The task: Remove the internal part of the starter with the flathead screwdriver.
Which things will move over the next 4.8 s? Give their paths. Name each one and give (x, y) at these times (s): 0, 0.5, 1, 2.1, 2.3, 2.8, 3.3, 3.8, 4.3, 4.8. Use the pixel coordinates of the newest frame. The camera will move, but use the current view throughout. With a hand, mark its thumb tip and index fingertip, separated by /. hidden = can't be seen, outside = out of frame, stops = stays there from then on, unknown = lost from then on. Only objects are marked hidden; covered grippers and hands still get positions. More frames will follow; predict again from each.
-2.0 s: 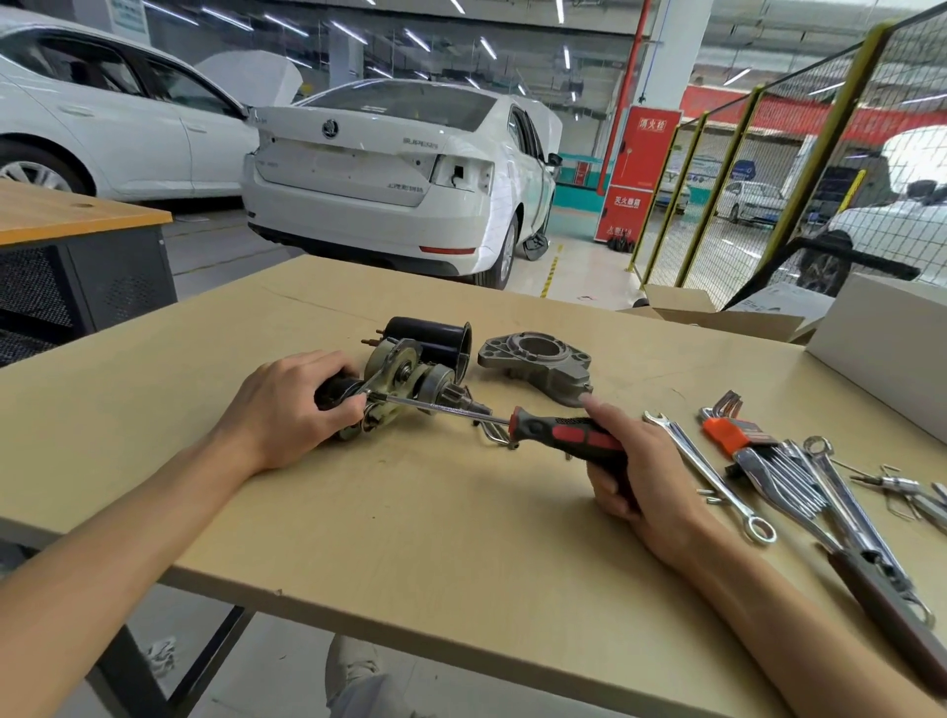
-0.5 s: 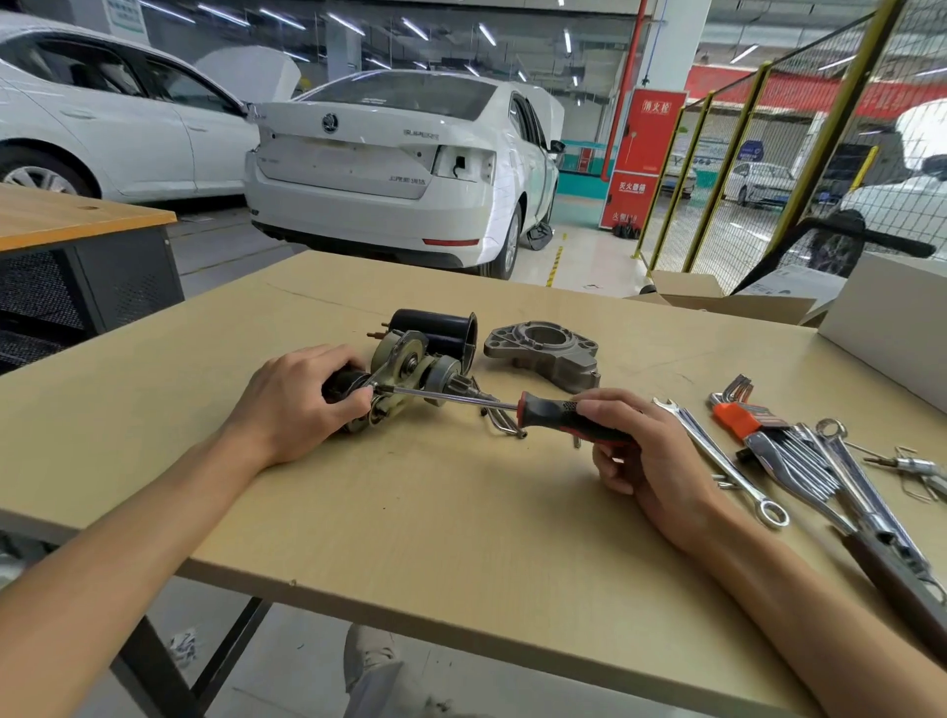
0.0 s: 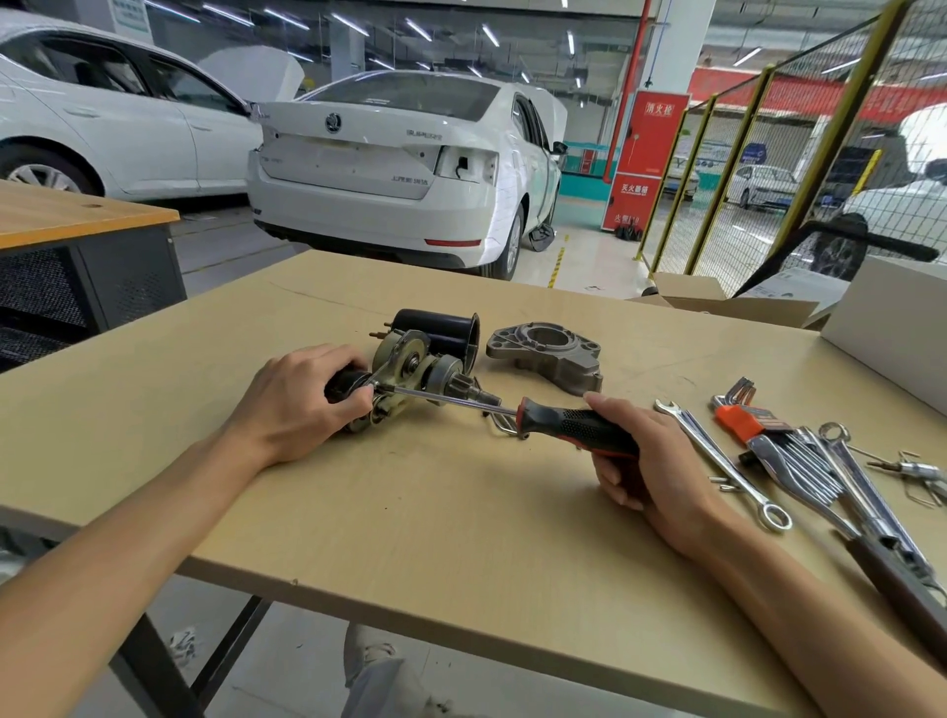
right hand: (588, 394)/(576, 443) (597, 384)/(561, 425) (587, 392)/(574, 438) (578, 417)/(562, 421) (591, 394)/(563, 433) (585, 405)/(564, 429) (585, 408)/(563, 419) (579, 414)/(565, 421) (591, 391)/(572, 434) (577, 414)/(562, 423)

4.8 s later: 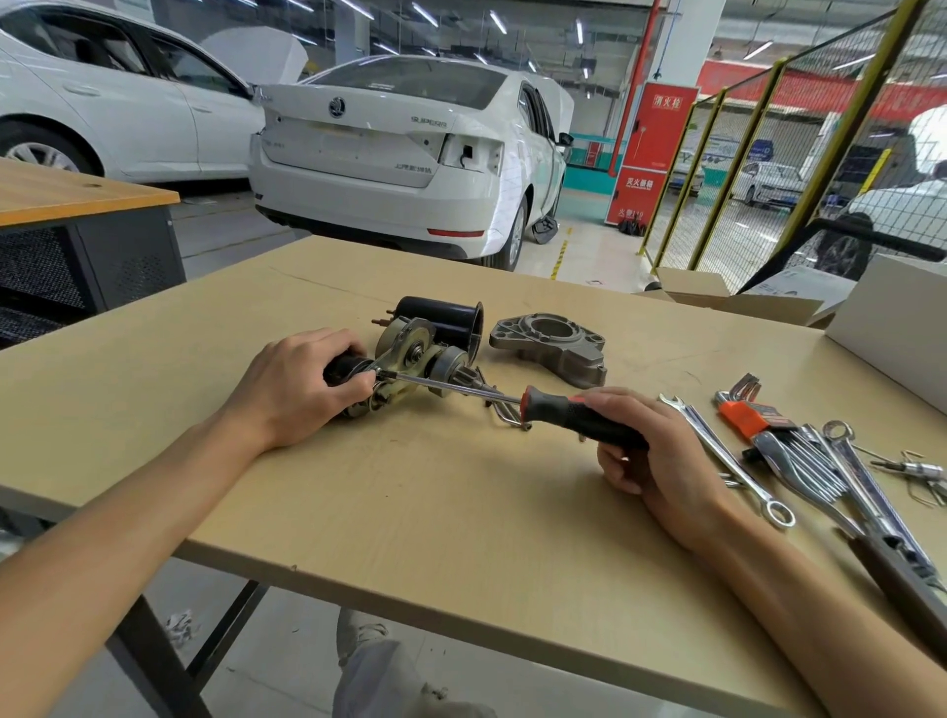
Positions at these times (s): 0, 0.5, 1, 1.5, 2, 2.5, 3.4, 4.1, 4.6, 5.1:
right hand: (583, 405)/(567, 414) (583, 411)/(569, 406) (582, 409)/(571, 397) (586, 398)/(566, 406) (590, 383)/(568, 404) (588, 395)/(573, 395) (591, 386)/(569, 411) (584, 400)/(568, 401) (586, 405)/(572, 392) (587, 390)/(567, 406)

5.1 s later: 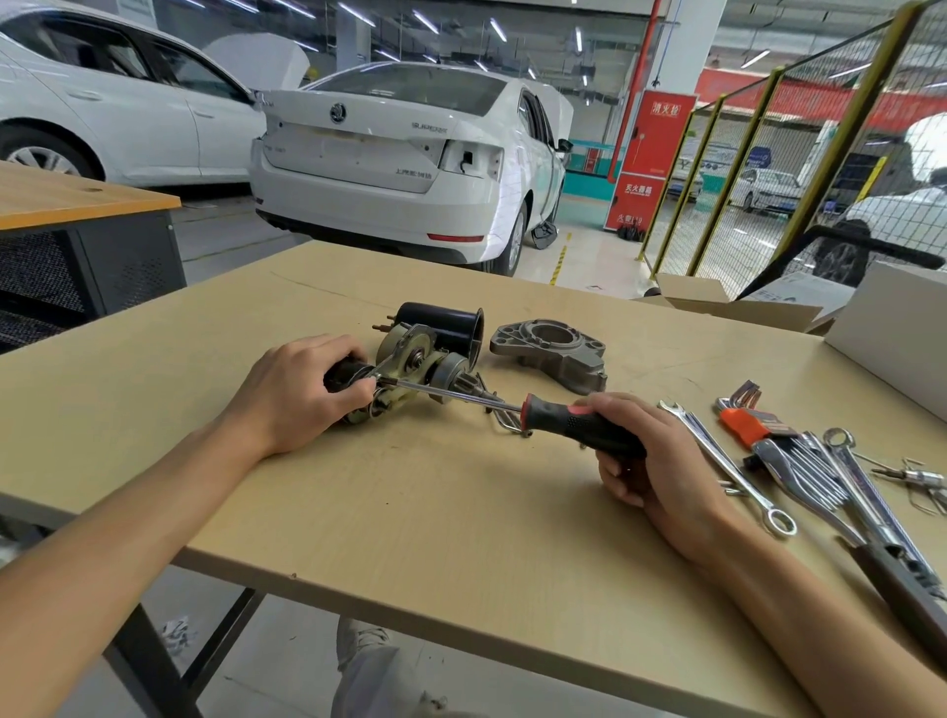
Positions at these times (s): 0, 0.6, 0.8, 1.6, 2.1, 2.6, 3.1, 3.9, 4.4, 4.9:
right hand: (590, 399)/(569, 415) (589, 401)/(572, 411) (588, 408)/(572, 413) (603, 384)/(572, 432) (589, 396)/(572, 426) (575, 409)/(567, 420) (577, 408)/(572, 416) (577, 410)/(578, 412) (592, 393)/(574, 430) (574, 426)/(580, 395)

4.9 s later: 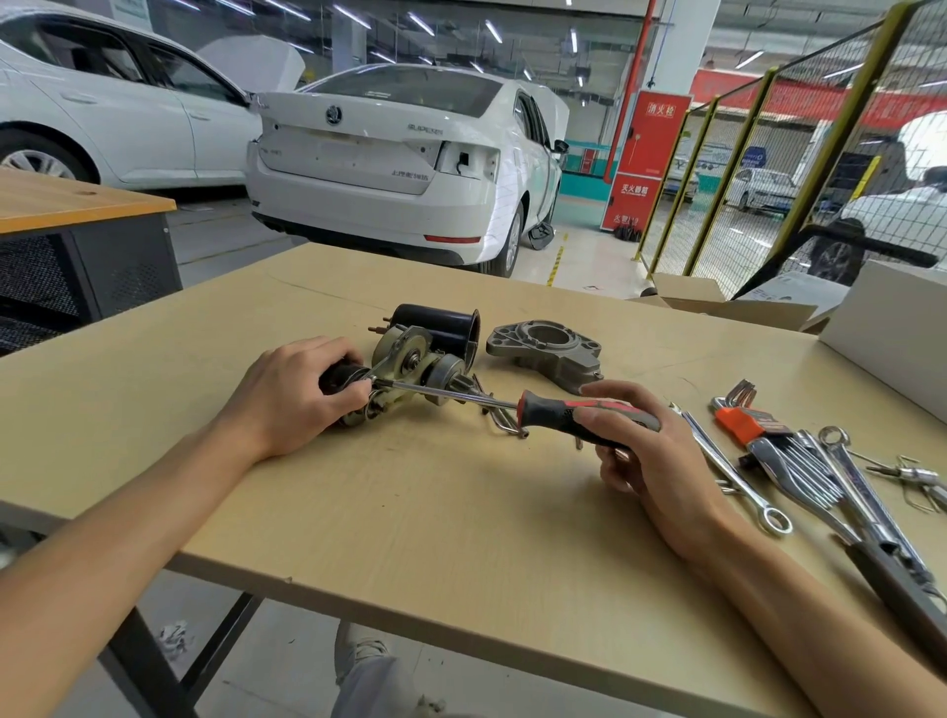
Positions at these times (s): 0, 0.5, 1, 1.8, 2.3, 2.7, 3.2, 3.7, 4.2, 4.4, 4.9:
right hand: (569, 426)/(575, 395) (594, 398)/(572, 410) (589, 390)/(575, 436) (587, 393)/(584, 445) (585, 405)/(571, 435) (576, 406)/(570, 413) (576, 401)/(567, 400) (590, 389)/(569, 403) (588, 397)/(565, 402) (567, 429)/(562, 400) (575, 416)/(563, 405)

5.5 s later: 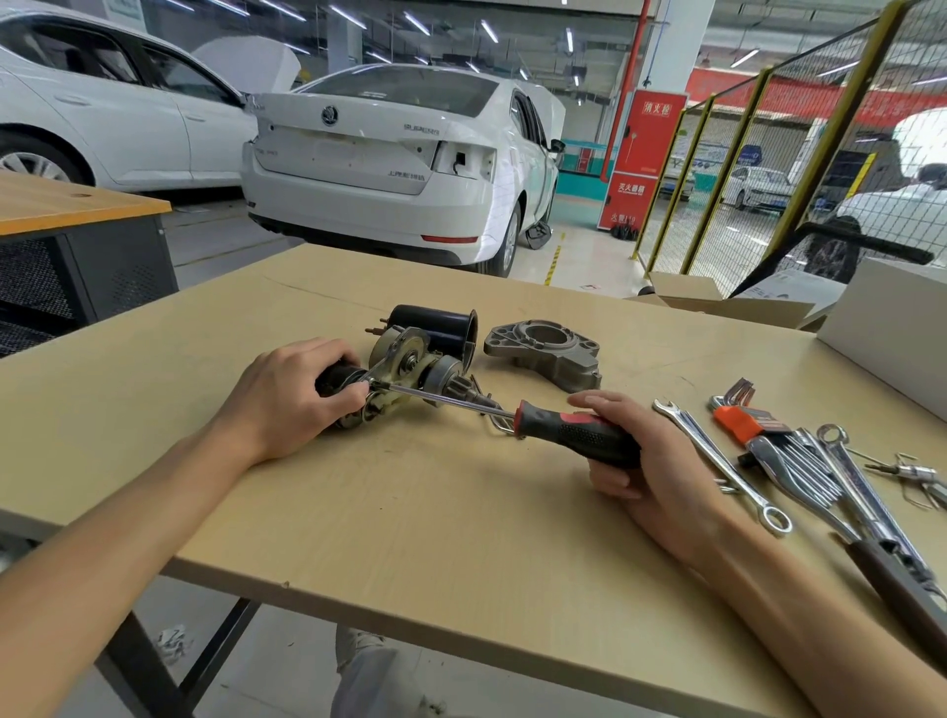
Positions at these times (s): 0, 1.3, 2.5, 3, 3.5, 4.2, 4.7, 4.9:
right hand: (584, 405)/(566, 407) (590, 382)/(563, 422) (595, 385)/(569, 428) (598, 384)/(566, 426) (602, 384)/(575, 439) (586, 398)/(564, 413) (609, 378)/(563, 421) (576, 416)/(567, 407)

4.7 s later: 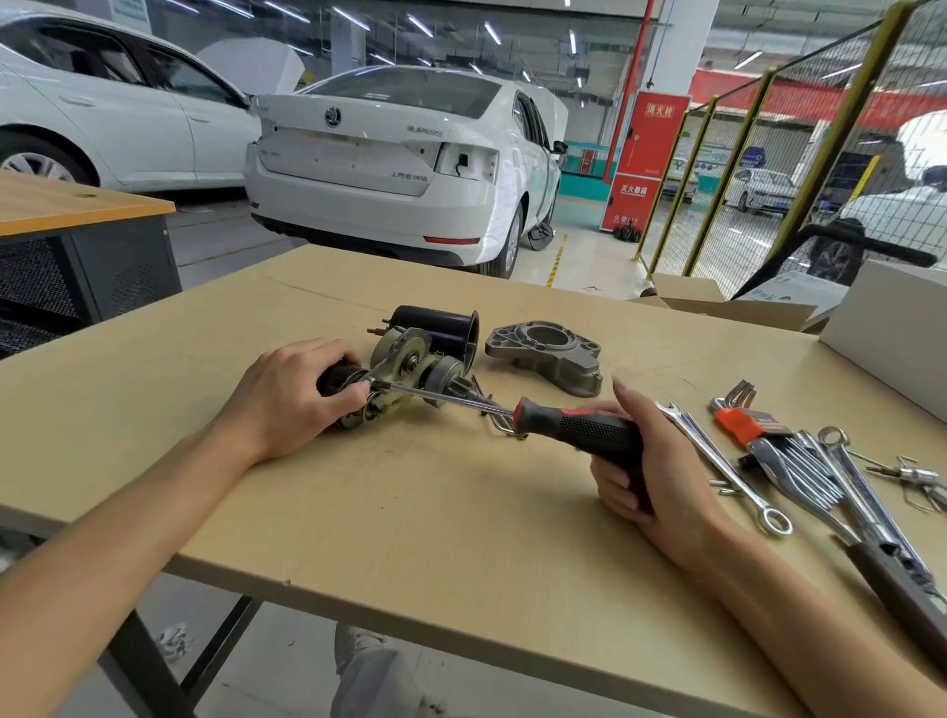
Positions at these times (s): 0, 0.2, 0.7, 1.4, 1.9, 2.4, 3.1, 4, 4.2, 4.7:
right hand: (609, 380)/(564, 422) (577, 417)/(568, 408) (590, 390)/(561, 417) (585, 408)/(563, 412) (585, 391)/(559, 426) (585, 399)/(582, 444) (571, 421)/(557, 414) (577, 412)/(565, 415) (594, 390)/(569, 434) (597, 389)/(564, 428)

